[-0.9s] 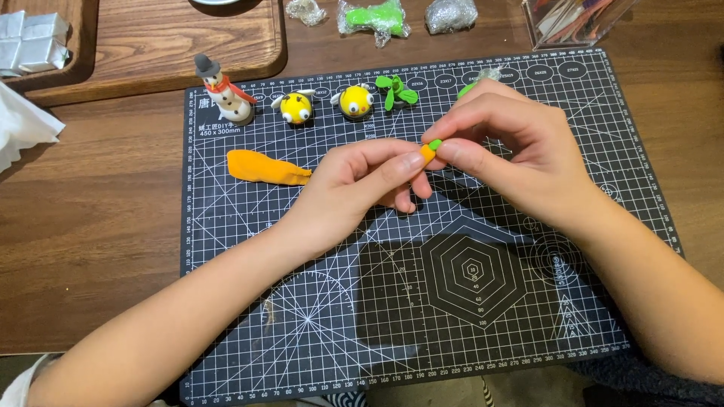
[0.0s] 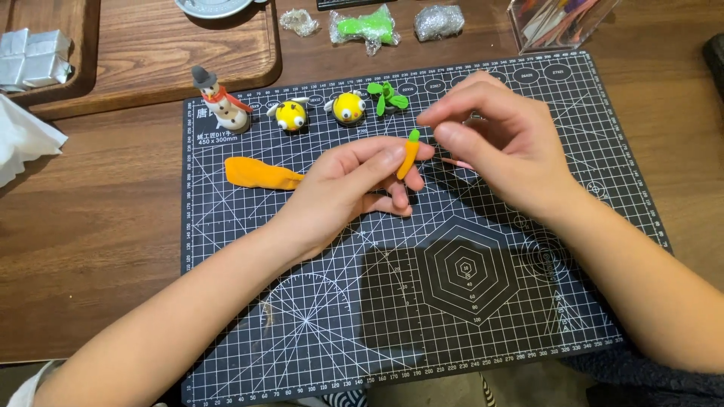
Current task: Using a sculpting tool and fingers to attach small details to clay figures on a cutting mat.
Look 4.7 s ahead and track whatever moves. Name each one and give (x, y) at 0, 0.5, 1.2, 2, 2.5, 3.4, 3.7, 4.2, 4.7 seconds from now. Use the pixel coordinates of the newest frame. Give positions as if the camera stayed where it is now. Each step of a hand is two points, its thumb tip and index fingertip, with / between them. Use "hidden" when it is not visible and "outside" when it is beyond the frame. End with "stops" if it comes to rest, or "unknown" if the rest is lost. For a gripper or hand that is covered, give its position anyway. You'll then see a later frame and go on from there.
left hand: (402, 154)/(433, 151) (406, 163)/(434, 158) (409, 173)/(423, 163) (402, 159)/(424, 158) (406, 166)/(433, 162) (407, 170)/(411, 152) (400, 168)/(417, 160) (400, 171)/(420, 167) (401, 171)/(420, 165)
right hand: (443, 128)/(426, 117) (428, 143)/(429, 137) (428, 148)/(430, 139) (427, 149)/(424, 128) (421, 159)/(417, 138) (468, 99)/(465, 76) outside outside outside

